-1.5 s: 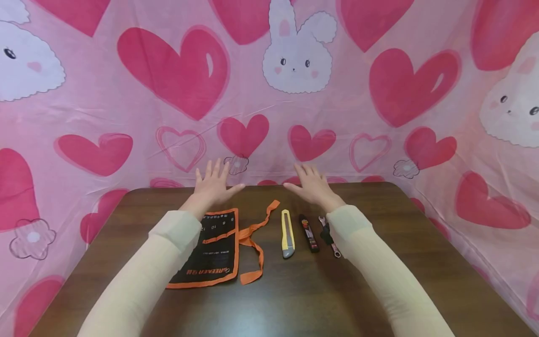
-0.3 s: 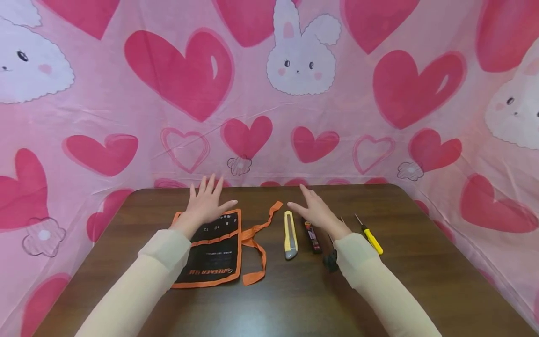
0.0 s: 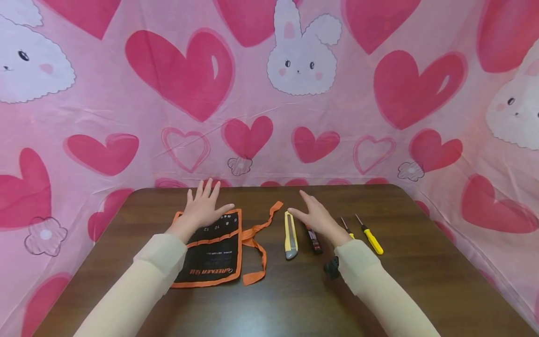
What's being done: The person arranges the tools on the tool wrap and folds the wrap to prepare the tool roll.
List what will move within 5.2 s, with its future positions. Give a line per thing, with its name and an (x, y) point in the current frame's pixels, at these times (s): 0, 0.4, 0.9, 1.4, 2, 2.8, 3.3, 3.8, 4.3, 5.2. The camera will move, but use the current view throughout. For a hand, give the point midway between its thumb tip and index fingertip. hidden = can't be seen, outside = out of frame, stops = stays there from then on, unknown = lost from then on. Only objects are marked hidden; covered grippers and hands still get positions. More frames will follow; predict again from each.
left hand: (224, 193) (220, 198) (215, 203) (209, 209) (200, 219) (202, 232) (194, 234) (194, 237) (193, 240) (195, 247)
right hand: (294, 200) (293, 211) (292, 221) (290, 230) (288, 235) stops

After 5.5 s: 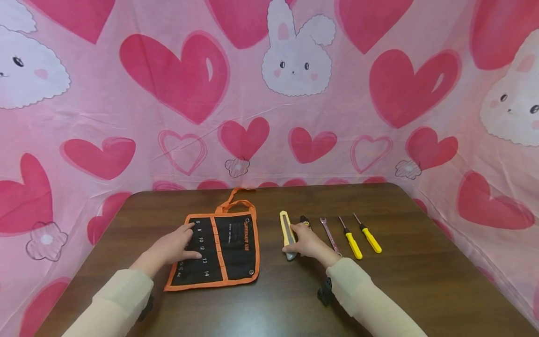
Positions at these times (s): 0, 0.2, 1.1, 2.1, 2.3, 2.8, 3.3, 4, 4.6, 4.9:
yellow utility knife: (287, 236) (287, 236) (287, 236) (282, 234) (281, 233) (281, 232) (272, 238) (265, 258) (259, 265) (253, 266)
right hand: (286, 239) (286, 239) (286, 239) (285, 243) (286, 243) (286, 240) (280, 245) (274, 259) (271, 263) (269, 264)

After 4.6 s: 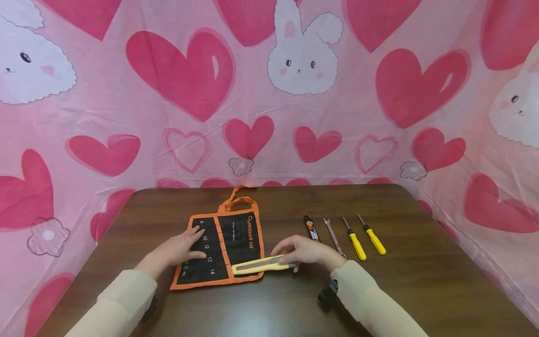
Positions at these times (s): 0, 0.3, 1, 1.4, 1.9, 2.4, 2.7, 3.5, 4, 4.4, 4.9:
yellow utility knife: (262, 265) (257, 265) (252, 266) (250, 267) (247, 267) (244, 268) stops
right hand: (274, 263) (272, 264) (268, 267) (263, 269) (255, 269) (249, 270) (246, 271) (242, 273) (247, 260) (253, 247) (266, 233)

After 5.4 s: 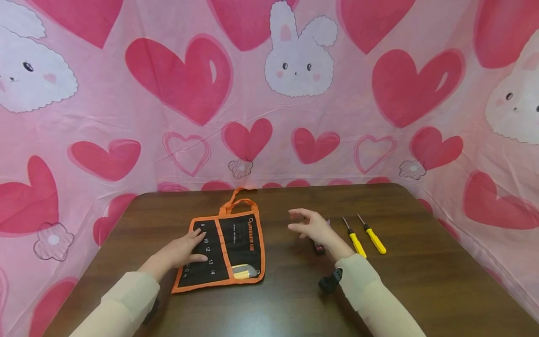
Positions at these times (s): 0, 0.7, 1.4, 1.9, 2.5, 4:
black voltage tester pen: (318, 247) (318, 247) (312, 234) (311, 233) (304, 230) (276, 233)
right hand: (288, 221) (308, 224) (312, 232) (313, 235) (311, 237) (283, 240)

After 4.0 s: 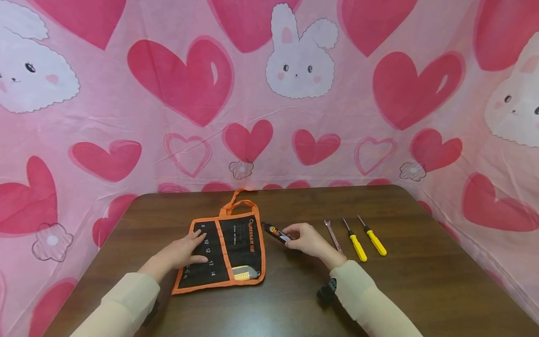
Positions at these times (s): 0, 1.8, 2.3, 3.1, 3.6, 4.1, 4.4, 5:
black voltage tester pen: (279, 234) (248, 256) stops
right hand: (284, 241) (254, 259) (249, 260) stops

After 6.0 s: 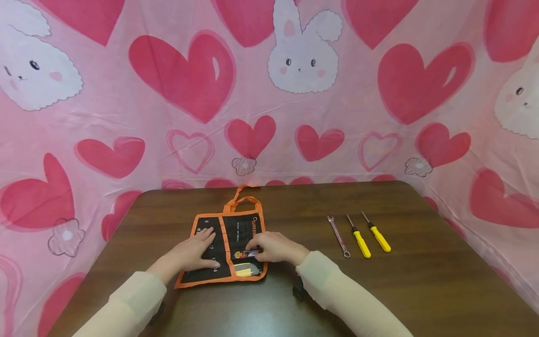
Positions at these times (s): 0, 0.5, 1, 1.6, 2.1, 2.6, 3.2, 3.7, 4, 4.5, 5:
left hand: (216, 252) (225, 259) (227, 263) (227, 264) (223, 264) (227, 260) (227, 262) (229, 260) stops

